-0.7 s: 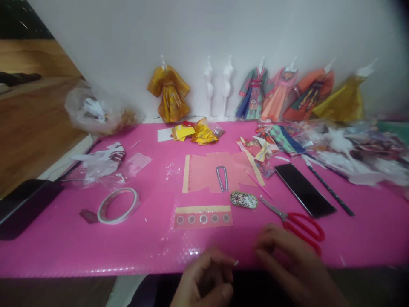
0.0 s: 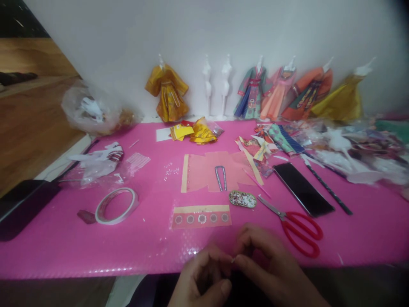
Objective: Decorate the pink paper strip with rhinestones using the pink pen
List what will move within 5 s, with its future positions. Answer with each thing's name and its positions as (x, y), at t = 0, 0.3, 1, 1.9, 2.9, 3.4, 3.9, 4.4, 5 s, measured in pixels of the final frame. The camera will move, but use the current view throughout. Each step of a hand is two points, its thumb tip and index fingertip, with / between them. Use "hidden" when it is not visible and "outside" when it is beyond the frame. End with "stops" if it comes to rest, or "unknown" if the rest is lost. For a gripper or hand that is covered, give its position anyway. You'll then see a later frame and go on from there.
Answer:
pink paper strip with circles and cream border: (202, 217) (202, 217) (202, 217) (208, 221) (242, 256) (243, 275) (241, 257) (240, 252) (241, 253)
small white adhesive piece: (233, 259) hidden hidden hidden hidden (257, 250) (253, 234) (250, 220) (257, 211)
left hand: (231, 282)/(231, 267) (234, 286)/(233, 271) (208, 257)/(211, 241) (196, 208)/(204, 191) (254, 275)/(260, 272) (243, 256)/(249, 279) (242, 255)/(251, 266) (223, 235)/(243, 239) (239, 243)/(250, 253)
right hand: (237, 254)/(242, 266) (236, 255)/(244, 268) (238, 241)/(241, 254) (228, 215)/(216, 206) (249, 205)/(246, 191) (260, 255)/(266, 261) (258, 263)/(261, 280) (246, 248)/(251, 235) (261, 242)/(260, 218)

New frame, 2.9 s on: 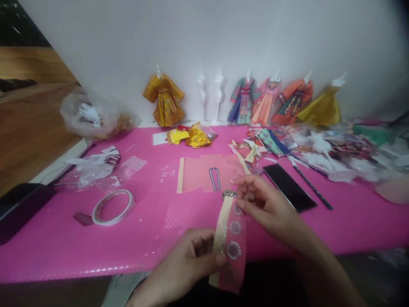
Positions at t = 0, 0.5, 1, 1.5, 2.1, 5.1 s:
pink paper strip with circles and cream border: (230, 243) (231, 261) (230, 246) (229, 242) (230, 242) (211, 222)
small white adhesive piece: hidden (243, 238) (240, 225) (238, 214) (244, 205) (216, 228)
left hand: (238, 257)/(245, 256) (231, 244)/(236, 265) (230, 244)/(238, 254) (214, 227)/(231, 229) (228, 233)/(237, 241) (216, 226)/(217, 218)
right hand: (237, 201)/(234, 187) (245, 243)/(250, 247) (244, 251)/(246, 264) (234, 239)/(239, 226) (247, 233)/(247, 211) unknown

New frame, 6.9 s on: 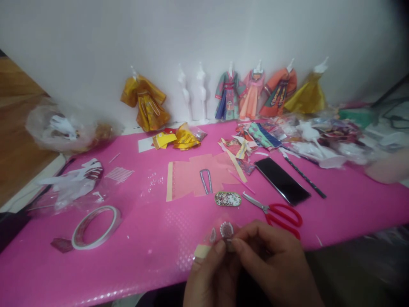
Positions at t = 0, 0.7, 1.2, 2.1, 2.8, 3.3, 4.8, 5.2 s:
pink paper strip with circles and cream border: (219, 236) (224, 233) (224, 232) (225, 233) (226, 233) (225, 233) (230, 259) (228, 257)
left hand: (225, 238)/(227, 237) (227, 237)/(227, 227) (221, 233)/(227, 225) (221, 229)/(229, 226) (221, 230)/(232, 226) (219, 232)/(224, 227) (240, 250)/(245, 257) (232, 256)/(240, 247)
right hand: (232, 240)/(233, 254) (235, 236)/(236, 250) (235, 236)/(236, 248) (236, 234)/(236, 247) (236, 234)/(239, 248) (242, 225)/(252, 236) (238, 244)/(248, 262) (229, 267)/(249, 266)

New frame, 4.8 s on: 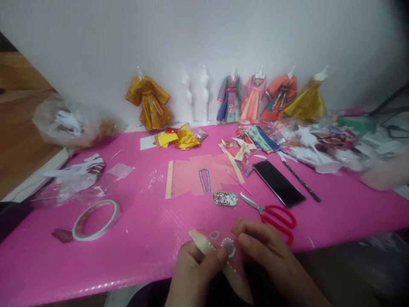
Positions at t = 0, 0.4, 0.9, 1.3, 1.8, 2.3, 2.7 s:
pink paper strip with circles and cream border: (224, 253) (222, 251) (219, 249) (217, 248) (219, 248) (221, 244) (222, 243)
left hand: (233, 245)/(238, 252) (226, 250)/(234, 243) (226, 252)/(229, 257) (224, 240)/(227, 250) (222, 241)/(229, 247) (231, 248)/(230, 267) (230, 245)/(236, 238)
right hand: (232, 239)/(241, 257) (222, 260)/(241, 261) (222, 264)/(233, 263) (223, 268)/(233, 264) (224, 257)/(233, 260) (228, 259)/(231, 260) (229, 257)/(235, 259)

